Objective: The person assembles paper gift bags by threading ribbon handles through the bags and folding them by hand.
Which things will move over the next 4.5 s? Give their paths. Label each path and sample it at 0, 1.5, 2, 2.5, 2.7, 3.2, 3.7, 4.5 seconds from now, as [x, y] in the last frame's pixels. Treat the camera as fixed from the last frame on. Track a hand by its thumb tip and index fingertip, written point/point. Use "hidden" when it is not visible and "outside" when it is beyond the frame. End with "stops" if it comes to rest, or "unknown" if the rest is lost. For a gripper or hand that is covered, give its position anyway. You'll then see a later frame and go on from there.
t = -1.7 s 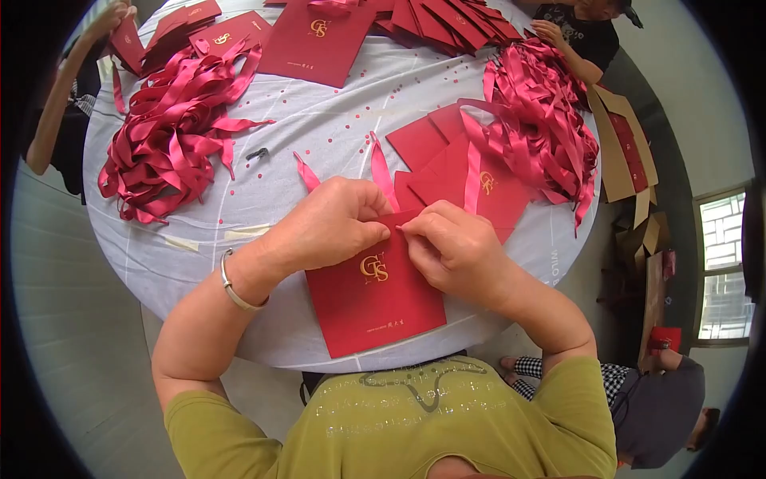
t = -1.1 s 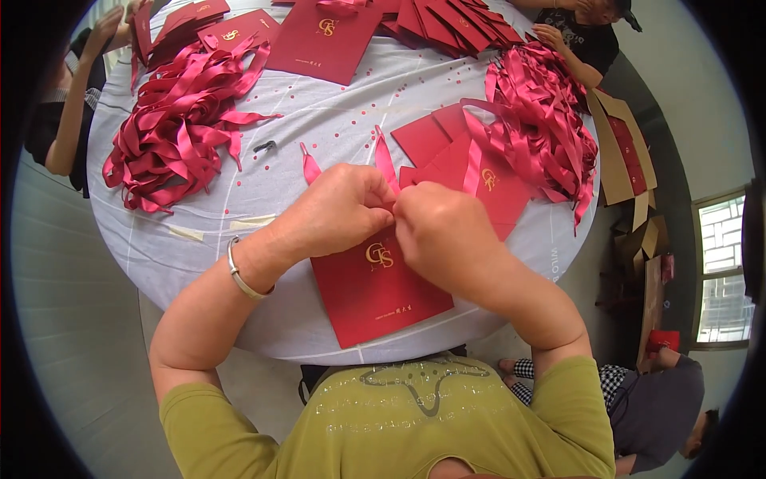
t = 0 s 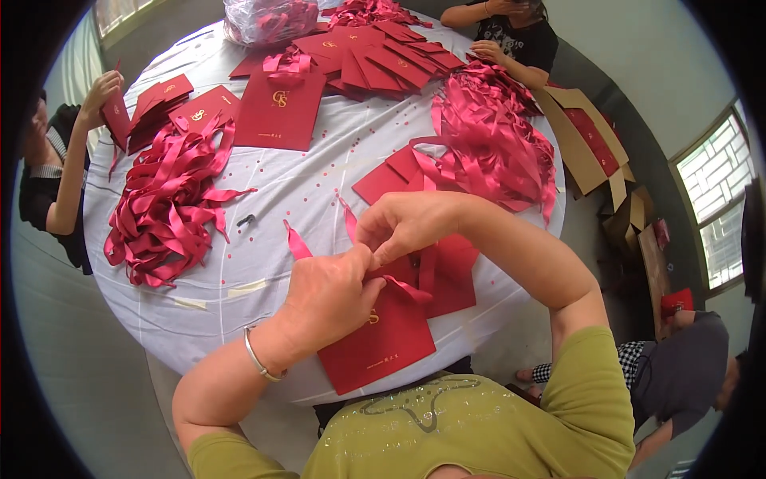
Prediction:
pink satin ribbon handle: [409, 290] [414, 279] [401, 285] [410, 302] [409, 303] [413, 303] [425, 285] [421, 306]
left hand: [379, 283]/[366, 270] [393, 296]/[380, 284] [389, 294]/[380, 280] [388, 293]/[380, 281] [390, 294]/[380, 284] [388, 291]/[381, 281] [378, 283]/[374, 273] [386, 288]/[381, 277]
right hand: [375, 268]/[368, 260] [351, 196]/[349, 190] [416, 297]/[411, 271] [424, 317]/[434, 312] [424, 322]/[434, 317] [428, 320]/[439, 312] [508, 291]/[497, 268] [445, 349]/[445, 337]

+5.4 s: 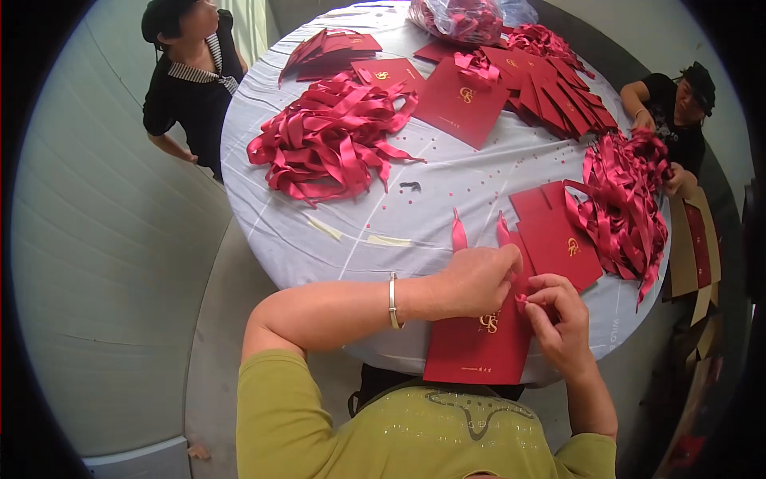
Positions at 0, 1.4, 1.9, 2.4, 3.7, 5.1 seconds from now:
red paper gift bag with gold logo: [481, 333] [497, 322] [502, 326] [498, 328] [492, 336] [503, 329]
pink satin ribbon handle: [521, 298] [519, 259] [519, 253] [516, 254] [532, 282] [504, 282]
left hand: [505, 284]/[509, 271] [467, 275]/[482, 266] [463, 279]/[471, 284] [470, 279]/[475, 284] [473, 281]/[476, 286] [475, 286]/[475, 282]
right hand: [530, 307]/[535, 301] [532, 291]/[534, 283] [537, 284]/[544, 275] [501, 297]/[502, 290] [493, 304]/[496, 304] [499, 267]/[496, 262]

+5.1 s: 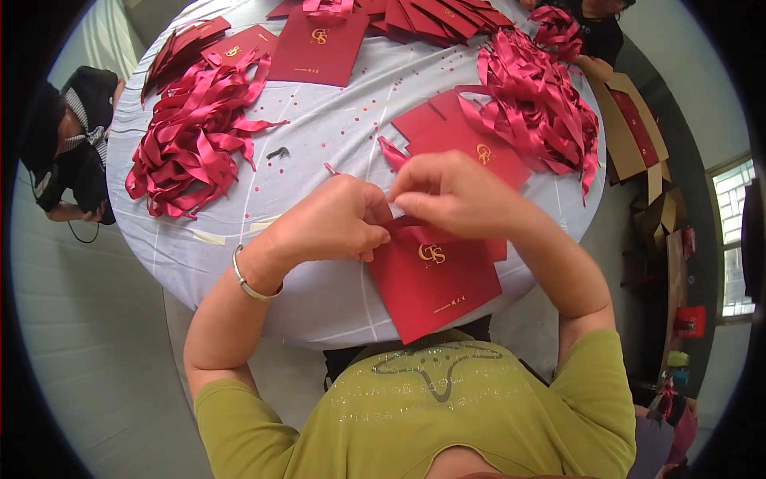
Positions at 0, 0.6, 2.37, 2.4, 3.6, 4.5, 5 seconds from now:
red paper gift bag with gold logo: [433, 273] [437, 290] [435, 302] [434, 302] outside [309, 51] [309, 51]
pink satin ribbon handle: [413, 223] [445, 268] [428, 255] [427, 255] outside [321, 10] [321, 10]
red paper gift bag with folded bottom flap: [476, 157] [476, 157] [476, 157] [476, 157] [476, 157] [476, 157] [483, 176]
left hand: [383, 237]/[383, 232] [393, 250]/[384, 238] [380, 231]/[342, 252] [385, 235]/[346, 256] [285, 93]/[297, 99] [338, 132]/[340, 130] [348, 158]/[350, 153]
right hand: [400, 209]/[397, 204] [403, 241]/[392, 239] [464, 235]/[473, 224] [462, 242]/[472, 227] outside [438, 126]/[433, 104] [442, 218]/[455, 156]

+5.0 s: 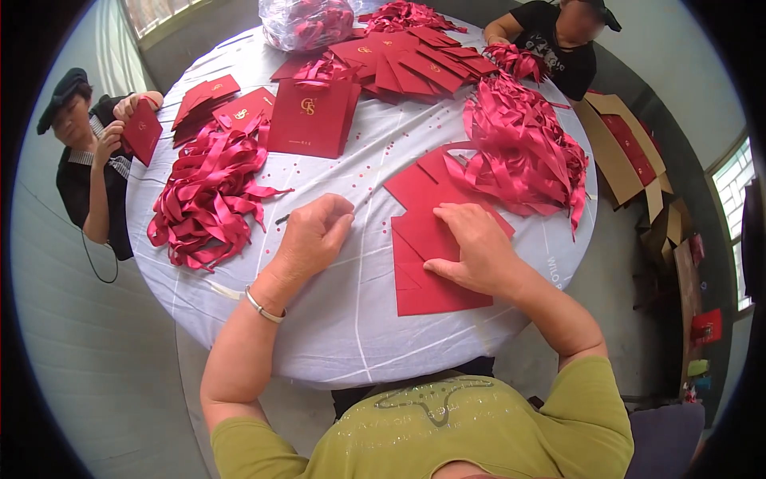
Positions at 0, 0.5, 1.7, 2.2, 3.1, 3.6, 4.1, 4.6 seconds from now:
red paper gift bag with folded bottom flap: [461, 228] [385, 287] [388, 305] [378, 308] [383, 312] [384, 313] stops
pink satin ribbon handle: hidden hidden [449, 155] [441, 221] [490, 258] [485, 258] [513, 263] [511, 263]
left hand: [344, 218]/[345, 213] [364, 230]/[373, 218] [382, 261]/[374, 255] [389, 264]/[375, 259] [389, 263]/[386, 262] [387, 263]/[390, 265] stops
right hand: [431, 268]/[439, 210] [397, 312]/[374, 300] [436, 196]/[440, 181] [489, 265]/[485, 247] [424, 188]/[433, 185] [425, 211]/[423, 207] [418, 268]/[415, 262] [414, 269]/[411, 264]

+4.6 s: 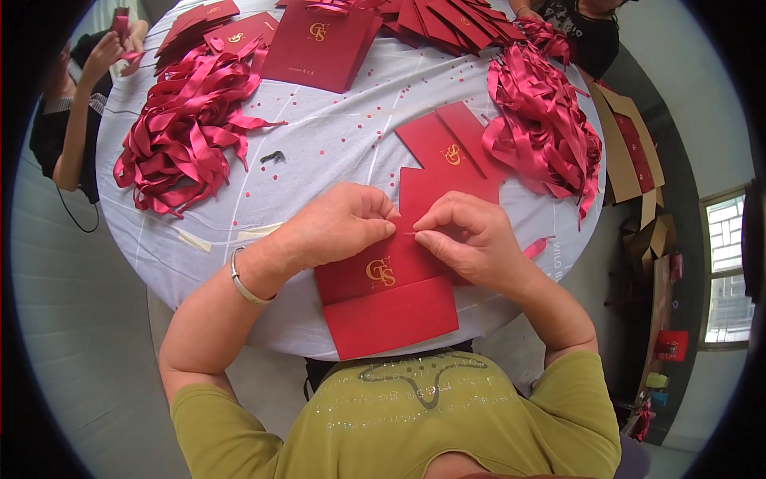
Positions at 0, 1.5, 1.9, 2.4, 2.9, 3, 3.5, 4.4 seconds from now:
red paper gift bag with folded bottom flap: [385, 286] [385, 294] [379, 289] [392, 292] [391, 313] [394, 310] [390, 310] [385, 294]
pink satin ribbon handle: [534, 249] [537, 253] [537, 253] [556, 245] [467, 275] [463, 274] [437, 270] [457, 241]
left hand: [389, 228]/[394, 230] [388, 230]/[387, 230] [384, 226]/[383, 227] [395, 235]/[396, 231] [405, 265]/[401, 248] [405, 263]/[402, 244] [403, 258]/[397, 244] [396, 236]/[396, 229]
right hand: [423, 235]/[421, 229] [399, 239]/[408, 236] [393, 238]/[398, 231] [411, 233]/[415, 221] [411, 247]/[401, 246] [411, 246]/[400, 245] [403, 207]/[402, 190] [493, 251]/[486, 226]

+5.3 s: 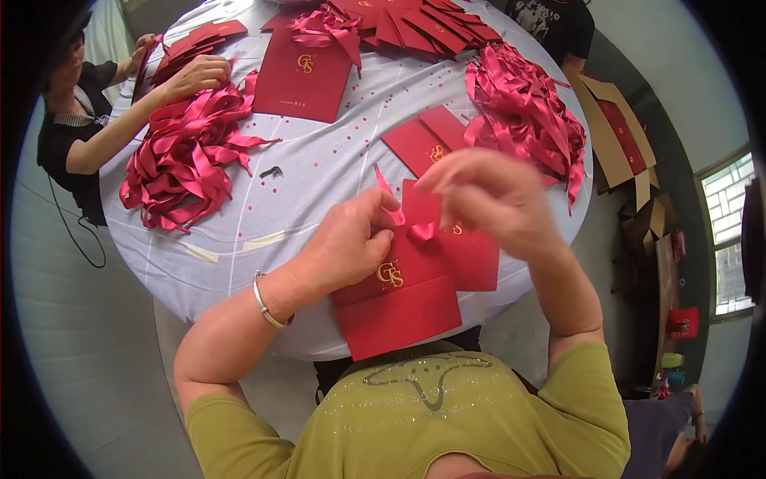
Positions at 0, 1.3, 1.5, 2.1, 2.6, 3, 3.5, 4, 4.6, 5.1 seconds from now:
red paper gift bag with folded bottom flap: [394, 291] [408, 277] [409, 278] [411, 276] [411, 278] [411, 281] [415, 284] [414, 290] [418, 290] [423, 299]
pink satin ribbon handle: [423, 231] [403, 204] [392, 192] [387, 190] [390, 192] [391, 192] [389, 185] [386, 186] [428, 254] [438, 274]
left hand: [385, 233]/[392, 212] [360, 233]/[369, 223] [360, 230]/[372, 226] [358, 237]/[371, 238] [362, 238]/[372, 238] [368, 238]/[374, 239] [372, 239]/[373, 241] [366, 247]/[372, 247] [384, 266]/[388, 247] [388, 264]/[393, 260]
right hand: [453, 191]/[442, 190] [408, 198]/[415, 185] [400, 226]/[405, 217] [399, 219]/[402, 212] [398, 234]/[394, 226] [392, 244]/[396, 239] [392, 238]/[390, 236] [377, 250]/[387, 235] [410, 196]/[407, 197] [391, 246]/[382, 238]

